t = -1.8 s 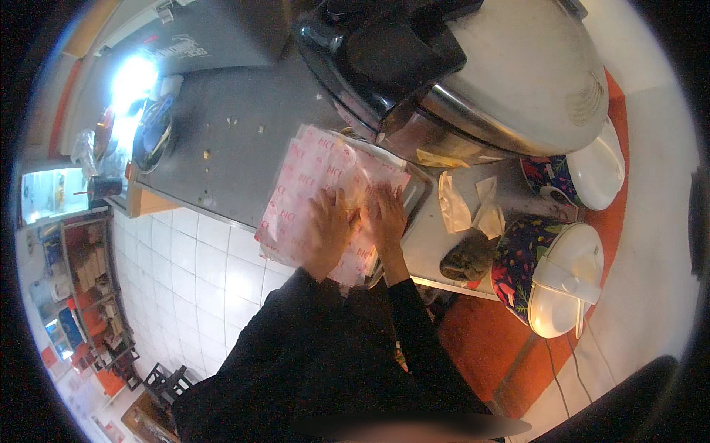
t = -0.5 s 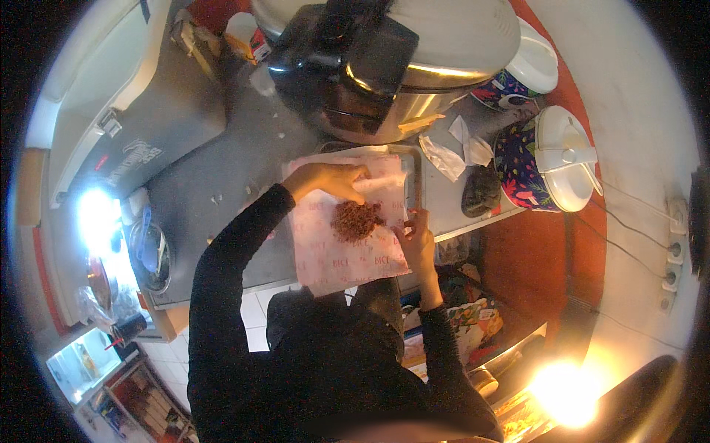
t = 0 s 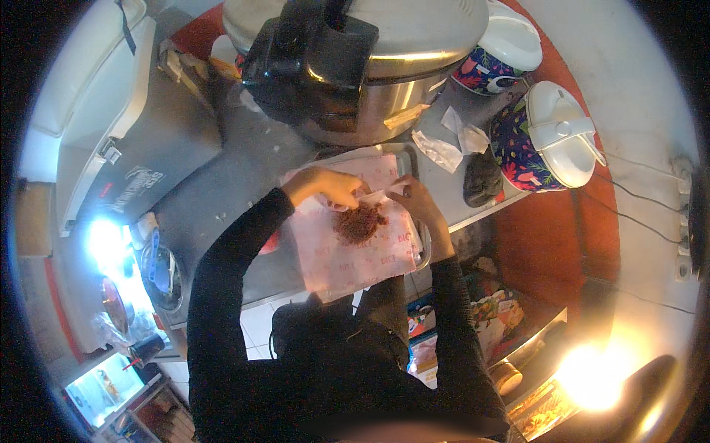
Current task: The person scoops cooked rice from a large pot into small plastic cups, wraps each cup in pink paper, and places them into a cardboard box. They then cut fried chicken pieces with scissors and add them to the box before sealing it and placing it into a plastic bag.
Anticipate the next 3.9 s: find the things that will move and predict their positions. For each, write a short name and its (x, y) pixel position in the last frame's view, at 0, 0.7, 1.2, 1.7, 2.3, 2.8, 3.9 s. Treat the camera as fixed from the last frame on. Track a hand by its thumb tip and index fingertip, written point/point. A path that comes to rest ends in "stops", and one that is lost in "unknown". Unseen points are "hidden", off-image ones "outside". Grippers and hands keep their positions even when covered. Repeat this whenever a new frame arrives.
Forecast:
rice portion in pink printed wrapping paper: (358, 224) (368, 223) (368, 224) (372, 229) (356, 227) (368, 223) (365, 254)
left hand: (356, 205)/(359, 201) (372, 233)/(374, 202) (379, 236)/(380, 215) (372, 250)/(370, 220) (334, 237)/(326, 222) (344, 236)/(344, 219) (344, 254)/(350, 249)
right hand: (389, 196)/(398, 181) (396, 268)/(393, 253) (388, 221)/(390, 214) (387, 218)/(387, 210) (390, 214)/(393, 208) (389, 217)/(392, 211) (381, 267)/(379, 246)

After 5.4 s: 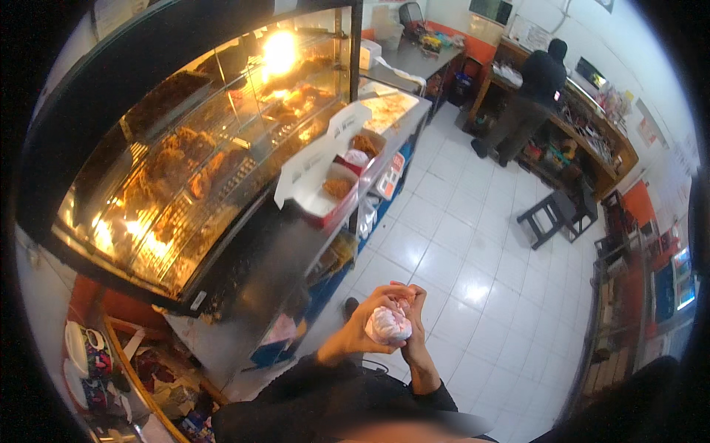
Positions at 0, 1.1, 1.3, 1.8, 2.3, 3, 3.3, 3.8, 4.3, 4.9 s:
rice portion in pink printed wrapping paper: (388, 326) (318, 207) (315, 218) (315, 218) (352, 191) (423, 99) (409, 71) (409, 61) (409, 52) (409, 52)
red and white takeaway box with rounded chicken piece: (324, 190) (324, 190) (323, 208) (333, 209) (366, 181) (433, 97) (415, 69) (415, 48) stops
red and white takeaway box with craggy chicken piece: (359, 151) (359, 151) (359, 151) (367, 156) (402, 146) (487, 108) (475, 97) (432, 57) stops
white order receipt: hidden outside outside hidden hidden hidden hidden hidden (442, 43) (443, 54)
left hand: (405, 346)/(400, 313) (327, 195)/(303, 190) (291, 217)/(280, 226) (300, 216)/(293, 218) (327, 188)/(321, 196) (408, 95)/(407, 100) (398, 71)/(392, 72) (393, 56)/(388, 58) (442, 46)/(440, 47) (446, 62)/(443, 59)
right hand: (406, 298)/(396, 291) (298, 6)/outside outside (382, 144)/(382, 140) (416, 134)/(413, 134) (503, 113)/(503, 116) (489, 101)/(488, 103) (439, 57)/(437, 58) (444, 48)/(440, 43) (435, 51)/(433, 46)

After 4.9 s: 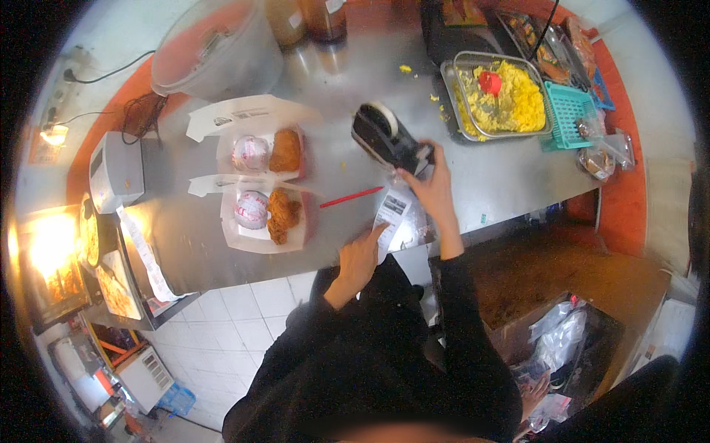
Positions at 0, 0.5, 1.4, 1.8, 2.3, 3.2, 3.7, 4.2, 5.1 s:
black tape dispenser: (389, 138) (397, 157) (394, 152) stops
clear sachet of green condiment: hidden hidden hidden hidden hidden (201, 47) (222, 131) hidden hidden
clear sachet of green condiment: hidden hidden hidden hidden hidden (213, 40) (276, 136) (282, 227) (478, 195)
left hand: (378, 241)/(386, 223) (355, 246)/(356, 224) (218, 221)/(223, 217) (201, 181)/(204, 183) (202, 179)/(202, 181) (176, 133)/(173, 124) (215, 142)/(217, 127) (241, 167)/(241, 155) (240, 219)/(231, 210)
right hand: (405, 169)/(425, 142) (400, 191)/(426, 167) (465, 197)/(469, 194) (229, 23)/(227, 12) (232, 61)/(231, 54) (185, 37)/(201, 33) (240, 153)/(260, 126) (268, 230)/(263, 214) (411, 226)/(414, 219)

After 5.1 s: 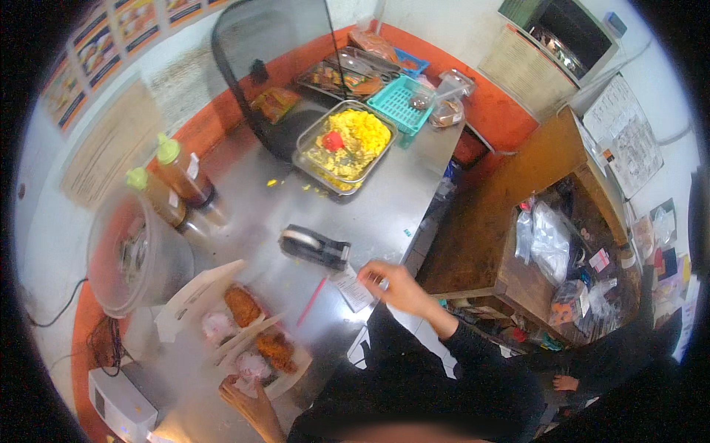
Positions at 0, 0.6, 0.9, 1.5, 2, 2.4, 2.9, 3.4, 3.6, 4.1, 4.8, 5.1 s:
black-handled scissors: hidden (389, 76) (389, 76) (401, 66) (478, 100) (471, 121) (464, 130) (460, 134) (454, 135) (440, 149) (458, 121) (483, 106)
clear sachet of green condiment: (401, 209) (458, 144) (458, 144) (458, 144) (458, 144) (458, 144) (458, 144) (458, 144) (458, 144) (458, 144) hidden hidden
orange sauce packet: hidden hidden hidden hidden (448, 97) (431, 98) (432, 129) (434, 136) (432, 137) (339, 310) hidden hidden
orange sauce packet: hidden hidden hidden hidden hidden (460, 82) (453, 98) stops
strip of orange sauce packets: (446, 113) (446, 113) (446, 113) (446, 113) (460, 104) (458, 104) (451, 114) stops
left hand: (250, 377)/(238, 375) (337, 268)/(331, 265) (385, 216)/(385, 225) (453, 120)/(450, 125) (446, 94)/(444, 98) (429, 101)/(430, 104) (435, 134)/(434, 136) (438, 140)/(433, 139) (438, 143)/(436, 144) (344, 299)/(337, 307) (399, 152)/(400, 154) (447, 120)/(442, 126)
right hand: (364, 284)/(362, 279) (427, 152)/(424, 152) (396, 86)/(395, 86) (400, 70)/(400, 76) (479, 110)/(477, 112) (477, 123)/(478, 138) (468, 133)/(473, 145) (461, 140)/(469, 146) (456, 140)/(464, 146) (442, 151)/(448, 160) (455, 132)/(455, 136) (479, 116)/(478, 120)

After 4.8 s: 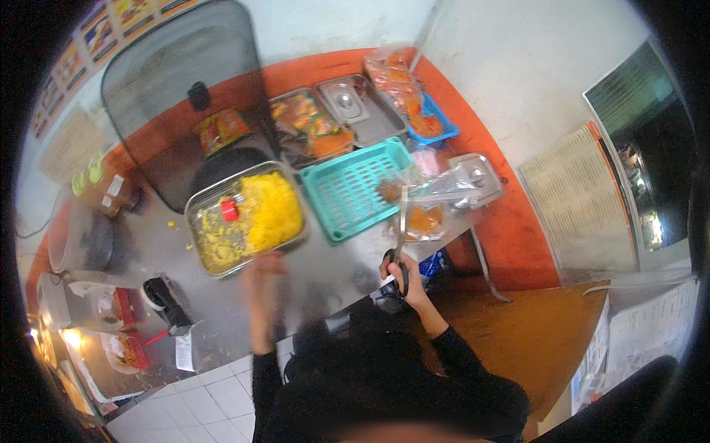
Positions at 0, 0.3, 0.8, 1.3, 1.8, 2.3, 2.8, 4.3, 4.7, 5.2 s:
red pen: (156, 337) (156, 337) (156, 337) (156, 337) (156, 337) (156, 337) (156, 337) (156, 337) (156, 337) (196, 370)
black-handled scissors: (399, 253) (476, 236) (472, 240) (466, 254) (452, 256) (443, 258) (435, 251) (356, 219) stops
orange sauce packet: (419, 221) (419, 221) (429, 219) (428, 217) (416, 234) (410, 242) (409, 247) (73, 310) (116, 318) (116, 318)
strip of orange sauce packets: (428, 223) (428, 223) (437, 223) (442, 218) (440, 220) (436, 221) (434, 222) (409, 226) stops
left hand: (269, 266)/(276, 266) (410, 232)/(407, 233) (404, 220)/(401, 225) (418, 219)/(408, 218) (412, 236)/(402, 235) (409, 242)/(397, 238) (414, 245)/(401, 239) (75, 320)/(71, 313) (95, 305)/(94, 293) (187, 359)/(186, 343)
right hand: (386, 266)/(387, 269) (459, 248)/(457, 251) (478, 253)/(477, 262) (471, 265)/(468, 277) (457, 267)/(456, 282) (444, 272)/(450, 280) (439, 261)/(438, 274) (173, 296)/(170, 291) (176, 337)/(171, 331) (202, 357)/(205, 362)

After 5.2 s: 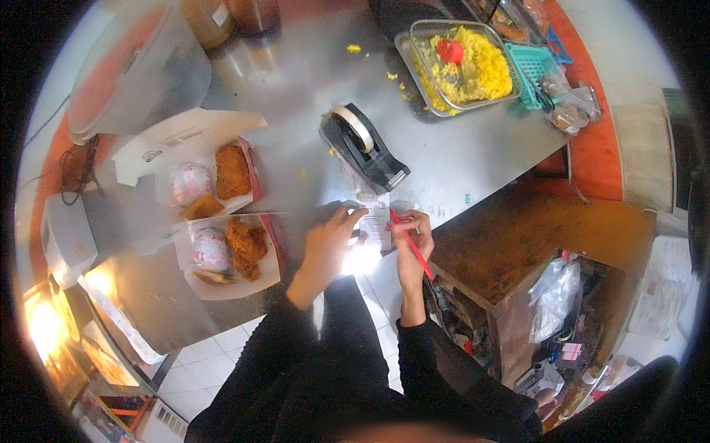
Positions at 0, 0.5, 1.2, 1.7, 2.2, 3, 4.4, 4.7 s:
red and white takeaway box with craggy chicken piece: (227, 255) (227, 255) (227, 255) (227, 255) (227, 255) (227, 255) (238, 265) (238, 265)
white order receipt: (375, 225) (372, 230) (372, 227) (372, 229) (373, 229) (373, 230) (364, 234) (364, 234)
red pen: (412, 244) (393, 253) (393, 266) (393, 269) (396, 269) (400, 277) (382, 160) (382, 160)
left hand: (363, 238)/(364, 213) (360, 244)/(361, 213) (360, 244)/(363, 210) (358, 243)/(361, 211) (358, 251)/(362, 210) (357, 253)/(362, 209) (189, 258)/(207, 244) (181, 265)/(203, 250)
right hand: (396, 227)/(404, 233) (370, 230)/(382, 235) (371, 241)/(382, 248) (371, 246)/(380, 252) (373, 247)/(384, 255) (375, 258)/(385, 264) (267, 221)/(285, 219) (277, 217)/(280, 222)

